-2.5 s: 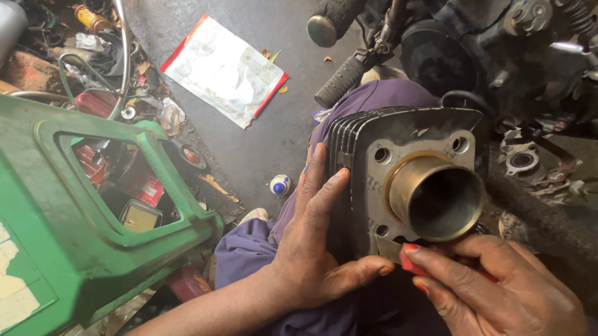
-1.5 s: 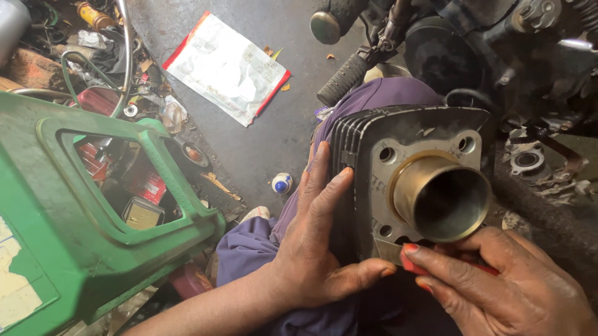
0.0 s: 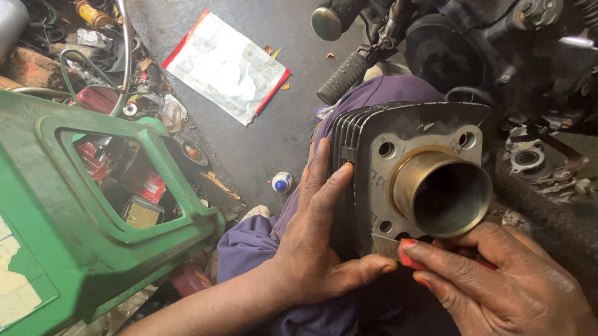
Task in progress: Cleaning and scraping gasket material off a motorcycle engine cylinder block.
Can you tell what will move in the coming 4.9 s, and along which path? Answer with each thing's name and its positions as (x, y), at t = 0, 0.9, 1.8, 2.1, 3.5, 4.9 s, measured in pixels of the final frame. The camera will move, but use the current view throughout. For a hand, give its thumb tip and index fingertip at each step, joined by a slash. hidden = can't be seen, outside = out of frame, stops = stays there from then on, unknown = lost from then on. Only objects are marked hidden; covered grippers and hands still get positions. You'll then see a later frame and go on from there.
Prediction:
red utility knife: (411, 254) (415, 255) (416, 253) (415, 251) (507, 288) hidden
left hand: (388, 272)/(340, 172) (391, 272)/(344, 173) (391, 270)/(344, 171) (391, 268)/(343, 171) (332, 292)/(348, 254) (394, 330)/(382, 329)
right hand: (417, 283)/(411, 250) (424, 282)/(418, 253) (425, 275)/(420, 247) (423, 275)/(419, 246) (515, 307)/(512, 274) outside/(398, 334)

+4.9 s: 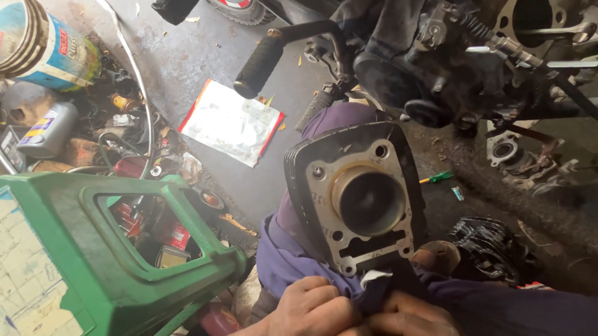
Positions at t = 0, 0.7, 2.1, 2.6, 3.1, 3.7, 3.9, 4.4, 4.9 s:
finned engine cylinder block: (359, 195) (359, 195) (341, 202) (335, 204) (322, 207) (316, 212) (309, 213) (319, 208) (321, 209)
red utility knife: hidden (378, 303) (357, 297) (427, 304) (402, 292) (361, 273) (350, 277) (347, 271) (347, 271)
left hand: (358, 320)/(348, 320) (342, 296)/(315, 257) (324, 287)/(279, 206) (325, 297)/(275, 208) (305, 331)/(301, 287) (315, 294)/(263, 219) (326, 307)/(256, 223) (337, 295)/(264, 219) (337, 294)/(265, 219)
right hand: (387, 335)/(375, 329) (374, 314)/(375, 284) (365, 306)/(366, 284) (440, 287)/(432, 271) outside/(348, 328) (375, 299)/(358, 272) (371, 300)/(350, 278) (370, 293)/(343, 274) (366, 289)/(344, 274)

